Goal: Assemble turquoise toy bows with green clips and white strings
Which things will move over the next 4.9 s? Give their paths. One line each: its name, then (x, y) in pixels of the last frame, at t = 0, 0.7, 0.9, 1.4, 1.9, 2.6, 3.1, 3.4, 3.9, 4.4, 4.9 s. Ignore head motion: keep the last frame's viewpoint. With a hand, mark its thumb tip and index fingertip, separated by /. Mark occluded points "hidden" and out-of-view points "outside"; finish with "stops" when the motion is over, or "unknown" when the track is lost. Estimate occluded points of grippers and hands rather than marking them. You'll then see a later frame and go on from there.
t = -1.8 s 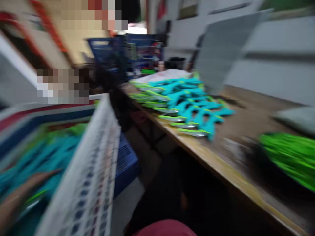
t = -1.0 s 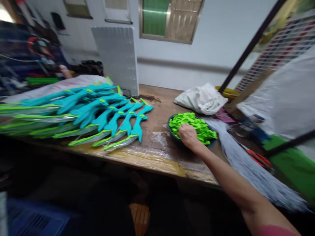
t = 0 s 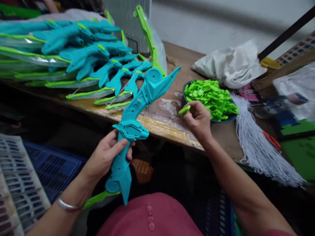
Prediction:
turquoise toy bow with green limbs: (130, 130) (129, 139) (128, 138) (133, 139) (135, 146) (114, 142) (110, 138) (107, 136) (133, 126) (128, 126) (120, 125)
green plastic clip: (185, 110) (136, 155) (138, 150) (138, 141) (142, 150) (110, 148) hidden hidden hidden hidden hidden
green plastic clip: hidden hidden hidden hidden hidden hidden hidden hidden (134, 126) (135, 130) (136, 134)
left hand: (129, 140)/(131, 138) (136, 149)/(131, 146) (133, 145)/(130, 145) (136, 146)/(138, 145) (137, 151)/(137, 153) (115, 142)/(125, 150) unknown
right hand: (182, 111)/(181, 110) (138, 163)/(133, 151) (141, 152)/(138, 148) (142, 146)/(141, 140) (138, 154)/(142, 140) (190, 112)/(189, 113) (207, 107)/(208, 104) (214, 100)/(213, 100) (139, 133)/(131, 123) (139, 132)/(141, 134) (143, 139)/(135, 138)

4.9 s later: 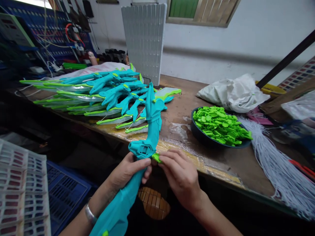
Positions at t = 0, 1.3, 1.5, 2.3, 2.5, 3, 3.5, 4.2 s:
turquoise toy bow with green limbs: (143, 149) (151, 151) (152, 151) (154, 161) (155, 162) (150, 159) (150, 159) (148, 165)
green plastic clip: (157, 157) (158, 156) (158, 155) (157, 170) (157, 170) (153, 166) (153, 166) (149, 172)
left hand: (152, 159)/(150, 167) (161, 160)/(158, 161) (164, 161)/(160, 160) (160, 171)/(162, 158) (159, 171)/(160, 167) (155, 166)/(157, 163) (155, 166)/(158, 162) (151, 172)/(154, 168)
right hand: (162, 163)/(156, 161) (160, 161)/(160, 153) (160, 163)/(159, 153) (162, 175)/(160, 152) (161, 177)/(158, 155) (159, 171)/(162, 165) (159, 173)/(160, 165) (153, 180)/(151, 164)

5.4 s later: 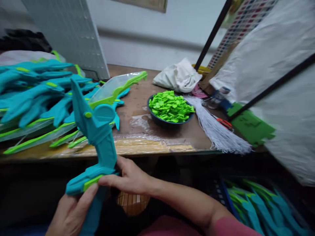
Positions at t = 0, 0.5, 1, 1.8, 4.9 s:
turquoise toy bow with green limbs: (94, 177) (104, 181) (113, 186) (135, 199) (132, 196)
green plastic clip: hidden hidden (117, 190) (134, 203) hidden
white string: hidden hidden hidden (133, 229) (128, 173)
right hand: (97, 184)/(103, 171) (194, 125)/(193, 128) (204, 123)/(207, 128) (146, 175)/(137, 182) (133, 169)/(131, 167)

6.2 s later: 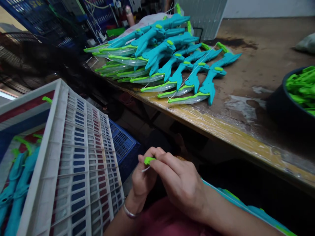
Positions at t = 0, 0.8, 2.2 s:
turquoise toy bow with green limbs: (231, 200) (211, 213) (217, 211)
white string: (146, 170) (171, 159) (235, 191)
left hand: (139, 153)/(161, 164) (163, 165)/(165, 170) (165, 160)/(166, 165)
right hand: (155, 172)/(148, 167) (180, 152)/(177, 156) (169, 160)/(168, 165)

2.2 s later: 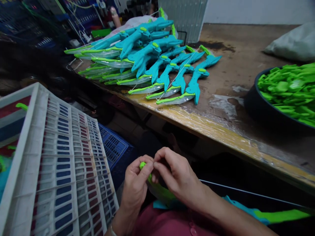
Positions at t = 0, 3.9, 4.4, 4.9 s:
turquoise toy bow with green limbs: (207, 206) outside stops

